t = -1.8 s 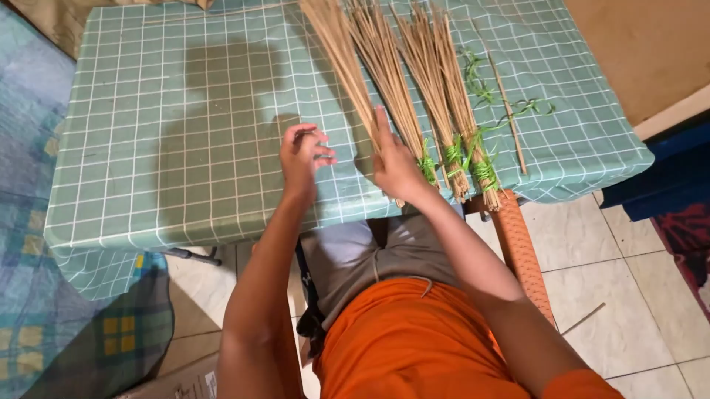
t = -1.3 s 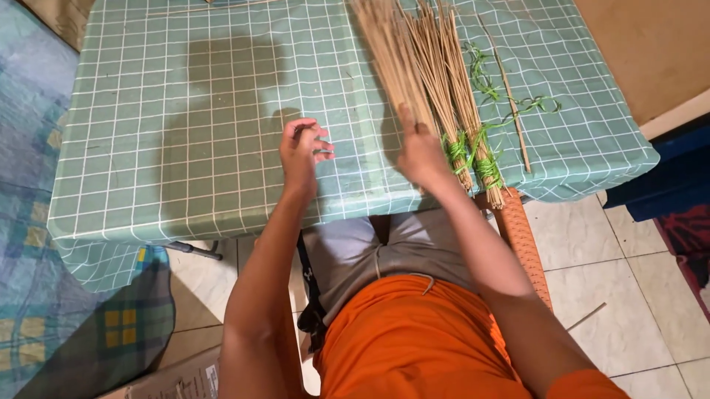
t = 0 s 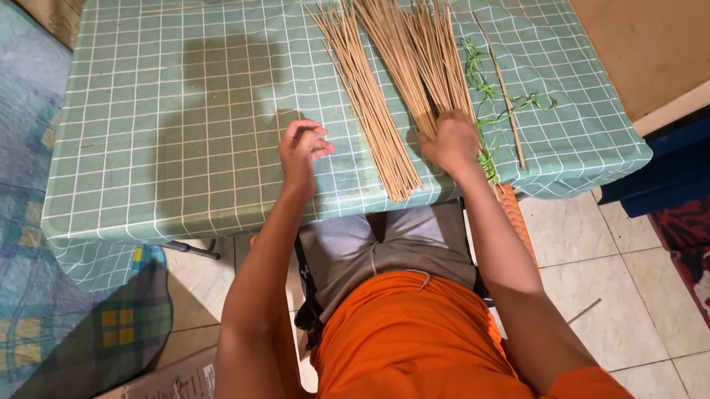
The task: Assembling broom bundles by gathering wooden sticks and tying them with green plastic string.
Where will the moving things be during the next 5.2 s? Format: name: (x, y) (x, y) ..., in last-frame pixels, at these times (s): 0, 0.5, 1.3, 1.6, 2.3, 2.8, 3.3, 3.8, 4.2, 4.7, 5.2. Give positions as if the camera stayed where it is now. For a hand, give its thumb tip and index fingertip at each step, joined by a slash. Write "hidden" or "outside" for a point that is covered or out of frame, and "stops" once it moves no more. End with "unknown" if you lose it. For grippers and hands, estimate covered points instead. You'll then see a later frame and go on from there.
thick bundle of wooden sticks: (408, 86) (422, 69) (250, 155) (249, 171) (239, 190) (241, 184) (236, 176) (237, 171) (241, 163) (230, 163) (228, 166)
green plastic string: hidden hidden (391, 138) (391, 131) (389, 129) (387, 120) (391, 122) (391, 126) (404, 140) (396, 138) (388, 138)
left hand: (318, 130)/(317, 125) (342, 153)/(293, 94) (337, 136)/(351, 132) (347, 135)/(356, 129) (351, 137)/(336, 109) (339, 129)/(342, 99) (334, 131)/(289, 97) (338, 130)/(302, 92) (349, 138)/(315, 95) (346, 137)/(331, 102) (338, 134)/(328, 105)
right hand: (415, 139)/(438, 131) (431, 132)/(447, 124) (386, 151)/(400, 130) (402, 143)/(403, 145) (397, 139)/(396, 132) (393, 123)/(393, 124) (399, 130)/(392, 132) (399, 134)/(393, 140) (419, 151)/(409, 155) (394, 151)/(397, 158) (393, 170)/(385, 163)

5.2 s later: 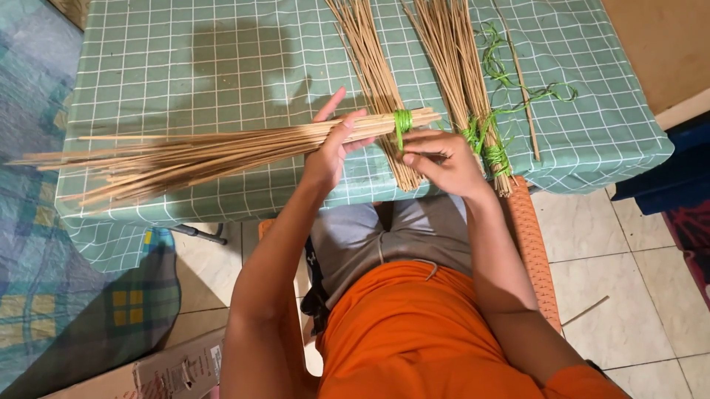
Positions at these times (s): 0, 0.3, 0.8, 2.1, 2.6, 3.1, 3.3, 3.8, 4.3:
thick bundle of wooden sticks: (238, 150) (240, 147) (242, 143) (243, 135) (237, 103) (382, 63) (399, 81) (409, 86) (409, 86)
slim bundle of wooden sticks: (450, 85) (450, 85) (450, 85) (450, 85) (450, 85) (450, 85) (450, 85) (450, 85) (461, 69)
green plastic string: (402, 124) (400, 125) (380, 127) (580, 98) (573, 107) stops
left hand: (351, 119)/(340, 90) (347, 120)/(344, 95) (346, 125)/(352, 116) (341, 131)/(347, 129) (349, 138)/(356, 136) (353, 117)/(354, 108) (357, 121)/(359, 113) (358, 123)/(361, 120) (359, 128)/(363, 129)
right hand: (405, 158)/(397, 150) (400, 163)/(397, 171) (422, 116)/(404, 97) (567, 14)/(557, 23) (371, 192)/(367, 114) (400, 140)/(409, 92) (412, 138)/(425, 97) (442, 125)/(458, 120) (457, 137)/(473, 132)

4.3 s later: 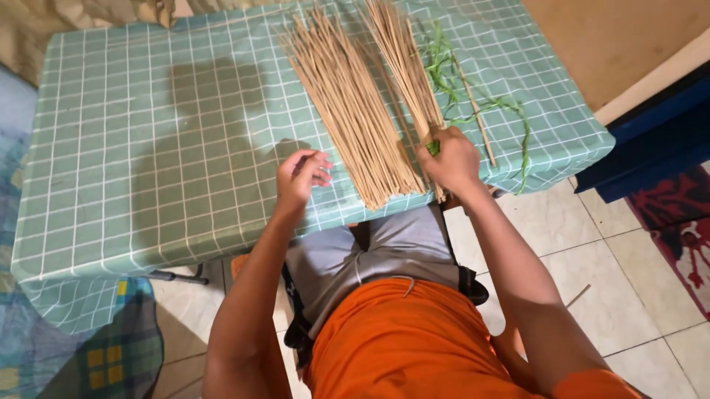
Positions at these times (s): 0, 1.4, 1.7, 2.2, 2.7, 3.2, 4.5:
slim bundle of wooden sticks: (408, 91) (243, 213) (252, 202) (263, 196) (275, 203) (264, 206) (243, 173)
green plastic string: (433, 145) (375, 179) (376, 178) (370, 172) (400, 174) (424, 165) (452, 78)
left hand: (319, 156)/(324, 156) (342, 177)/(353, 180) (326, 170)/(337, 176) (308, 171)/(325, 178) (332, 176)/(343, 181) (317, 182)/(328, 186) (334, 181)/(331, 183)
right hand: (415, 152)/(431, 145) (390, 179)/(385, 181) (405, 170)/(404, 155) (446, 148)/(406, 137) (382, 195)/(387, 167) (407, 182)/(419, 162) (359, 217)/(353, 177)

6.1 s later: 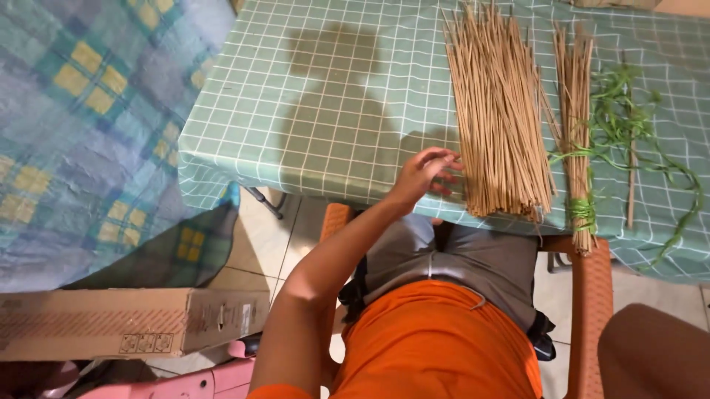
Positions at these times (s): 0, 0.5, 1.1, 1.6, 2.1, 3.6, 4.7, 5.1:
long bundle of wooden sticks: (576, 139) (576, 139) (576, 139) (575, 129) (587, 131) (340, 142) (352, 142) (353, 144)
green plastic string: (581, 211) (581, 211) (581, 211) (579, 196) (569, 200) (500, 209) (501, 223) (503, 223)
left hand: (451, 155)/(455, 153) (448, 157)/(454, 154) (446, 155)/(451, 155) (440, 154)/(444, 153) (445, 160)/(449, 158) (476, 173)/(469, 179) (467, 192)/(470, 199) (465, 191)/(468, 198)

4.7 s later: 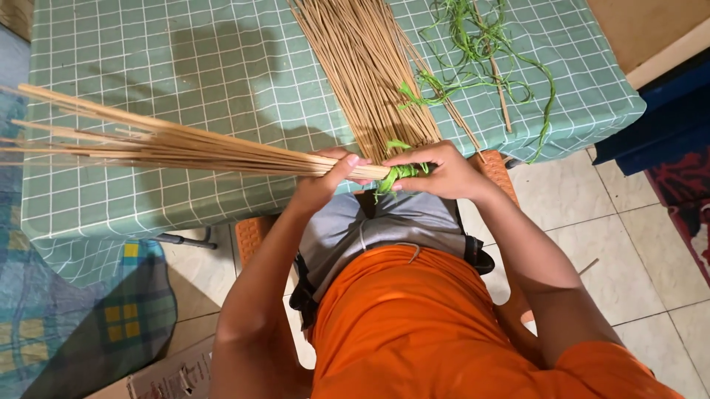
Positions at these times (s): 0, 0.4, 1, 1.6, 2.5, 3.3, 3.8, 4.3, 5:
long bundle of wooden sticks: (222, 152) (224, 153) (223, 153) (243, 173) (230, 167) (225, 160) (225, 163) stops
green plastic string: (399, 174) (403, 173) (395, 166) (398, 143) (400, 154) (401, 167) (405, 163) stops
left hand: (360, 156)/(367, 161) (357, 157)/(364, 161) (347, 151)/(353, 155) (355, 151)/(359, 145) (341, 156)/(350, 150) (345, 162)/(353, 156) stops
right hand: (396, 188)/(387, 163) (399, 182)/(394, 162) (396, 176)/(390, 153) (444, 132)/(416, 107) (402, 161)/(404, 124) (403, 152)/(391, 147) (398, 168)/(397, 147) (399, 170)/(399, 145) (405, 149)/(396, 153)

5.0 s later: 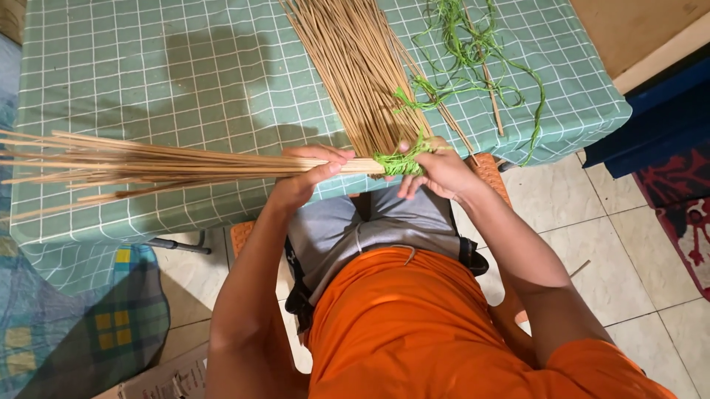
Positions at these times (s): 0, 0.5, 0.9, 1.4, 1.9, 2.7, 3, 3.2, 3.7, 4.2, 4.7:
untied bundle of wooden sticks: (333, 80) (333, 80) (333, 80) (333, 80) (333, 80) (333, 80) (333, 80) (333, 80) (336, 79) (337, 62) (336, 40)
long bundle of wooden sticks: (216, 166) (217, 168) (211, 171) (214, 155) (225, 140) (311, 54) (374, 53) (375, 68) (377, 72) (378, 62) (378, 52)
green plastic string: (402, 163) (398, 164) (405, 160) (477, 86) (422, 46) stops
left hand: (342, 168)/(348, 162) (344, 171)/(349, 164) (345, 172)/(350, 165) (309, 152)/(317, 146) (325, 160)/(331, 155) (327, 132)/(336, 125) (319, 132)/(328, 131) (319, 132)/(327, 133) (357, 82)/(348, 78) (338, 47)/(327, 46) (349, 38)/(337, 34)
right hand: (400, 151)/(391, 155) (395, 177)/(389, 153) (389, 176)/(386, 144) (450, 99)/(454, 78) (456, 32)/(464, 8) (361, 133)/(349, 89) (382, 99)/(383, 67) (371, 99)/(379, 77) (409, 112)/(404, 96) (399, 102)/(395, 84) (408, 102)/(401, 86)

